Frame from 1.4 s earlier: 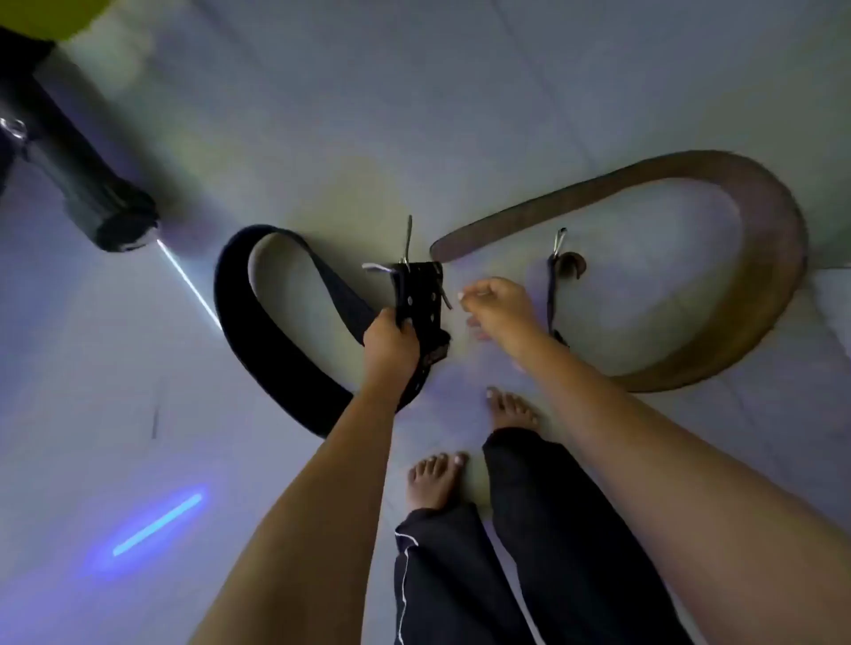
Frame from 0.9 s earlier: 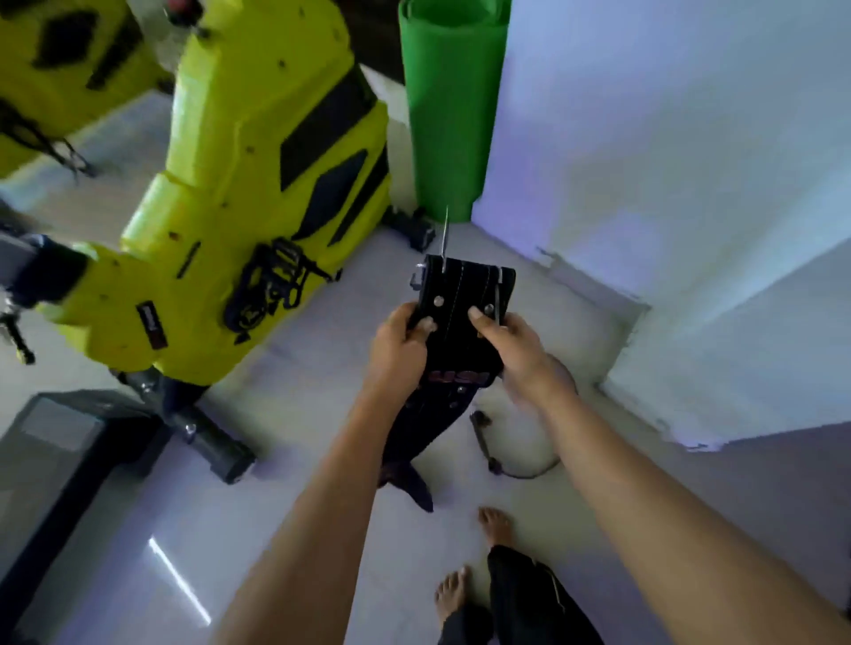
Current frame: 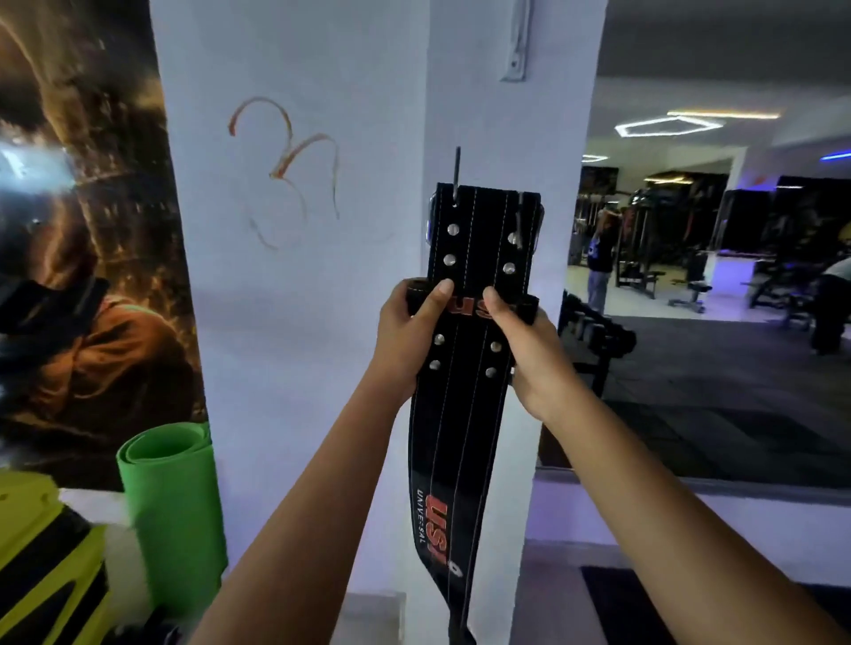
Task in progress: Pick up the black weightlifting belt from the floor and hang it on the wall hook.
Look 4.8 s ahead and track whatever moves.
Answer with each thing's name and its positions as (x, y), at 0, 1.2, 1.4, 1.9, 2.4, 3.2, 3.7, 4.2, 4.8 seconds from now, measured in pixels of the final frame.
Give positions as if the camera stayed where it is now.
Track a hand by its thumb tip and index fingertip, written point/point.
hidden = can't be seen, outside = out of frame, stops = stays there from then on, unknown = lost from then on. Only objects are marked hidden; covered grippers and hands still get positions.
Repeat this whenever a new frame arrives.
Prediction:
black USI weightlifting belt: (451, 459) (513, 391) (515, 394) (530, 387) (538, 406) (539, 408) (533, 402) (531, 402) (521, 434)
left hand: (447, 284)/(449, 291) (518, 412)/(521, 405) (508, 446)/(513, 433) (509, 426)/(511, 418) (519, 421)/(527, 426) (557, 207)/(564, 215) (542, 189)/(547, 196) (537, 202)/(544, 208) (516, 202)/(521, 209)
right hand: (480, 290)/(480, 297) (550, 199)/(569, 191) (551, 205)/(569, 195) (564, 192)/(589, 183) (575, 208)/(596, 198) (541, 432)/(541, 407) (532, 451)/(530, 425) (556, 340)/(547, 328) (565, 217)/(567, 203)

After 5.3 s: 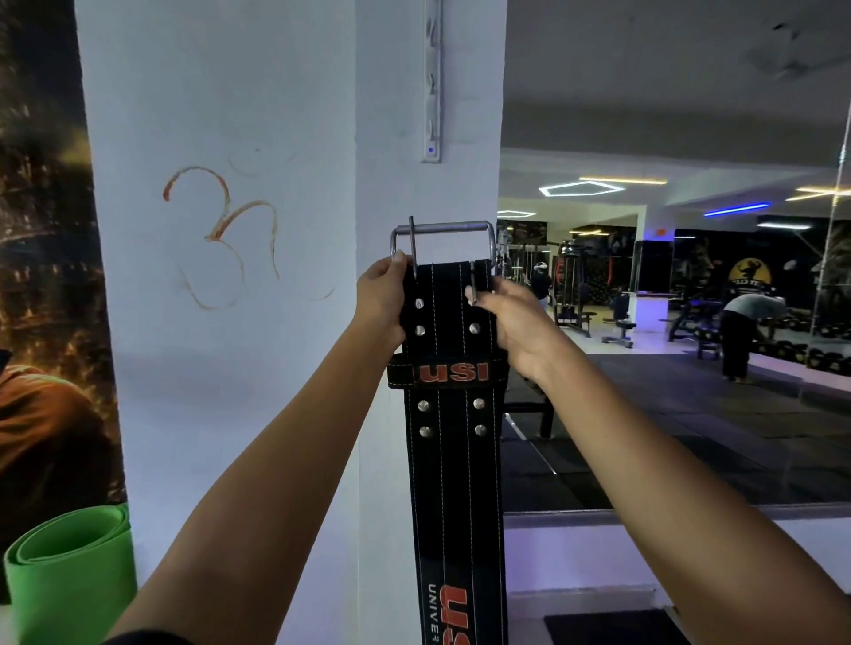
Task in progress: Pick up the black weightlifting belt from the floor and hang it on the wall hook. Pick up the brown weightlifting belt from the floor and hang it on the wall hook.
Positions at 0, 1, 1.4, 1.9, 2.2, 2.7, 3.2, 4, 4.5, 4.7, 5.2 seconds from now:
black USI weightlifting belt: (457, 499) (400, 368) (429, 296) (430, 287) (427, 300) (403, 321) stops
left hand: (404, 257)/(423, 262) (387, 203)/(403, 206) (405, 144)/(419, 149) (407, 151)/(415, 156) (410, 186)/(408, 182) (396, 294)/(389, 279) (325, 500)/(318, 484) outside outside outside outside
right hand: (466, 295)/(458, 280) (458, 206)/(439, 216) (464, 144)/(450, 153) (455, 148)/(448, 155) (453, 166)/(453, 178) (445, 284)/(447, 287) (373, 487)/(371, 489) outside outside outside outside

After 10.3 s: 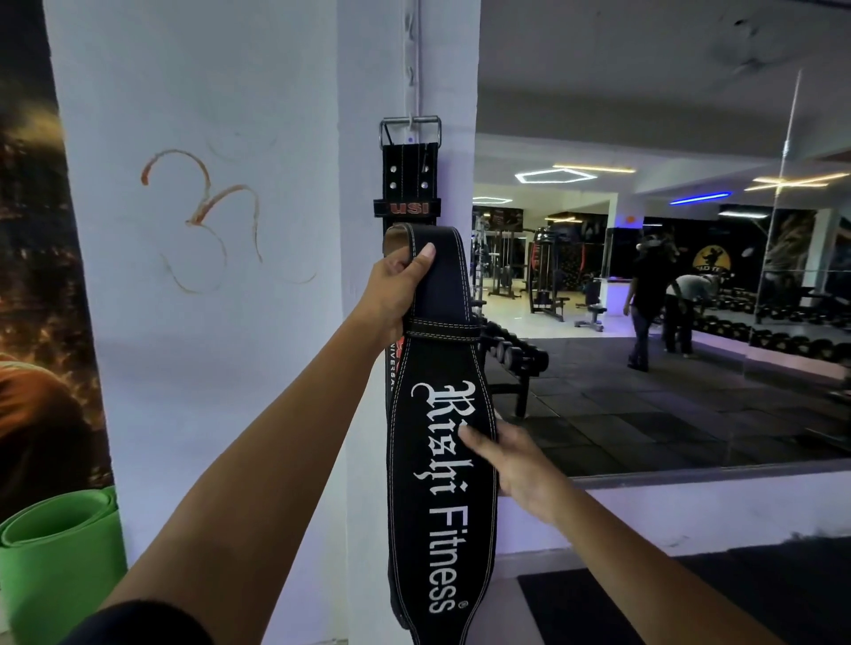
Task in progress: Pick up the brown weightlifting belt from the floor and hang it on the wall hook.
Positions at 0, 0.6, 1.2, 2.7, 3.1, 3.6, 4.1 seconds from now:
brown and black Rishi Fitness belt: (443, 485) (429, 503) (437, 494) (399, 416) (415, 336) (417, 259) (414, 261)
left hand: (433, 249)/(445, 253) (442, 282)/(452, 286) (416, 239)/(421, 251) (367, 159)/(390, 181) (384, 127)/(399, 139) (393, 65)/(398, 73) (400, 87)/(400, 89)
right hand: (455, 432)/(448, 425) (441, 253)/(443, 285) (434, 276)/(441, 293) (414, 166)/(398, 166) (419, 130)/(414, 133) (426, 79)/(434, 87) (427, 92)/(429, 92)

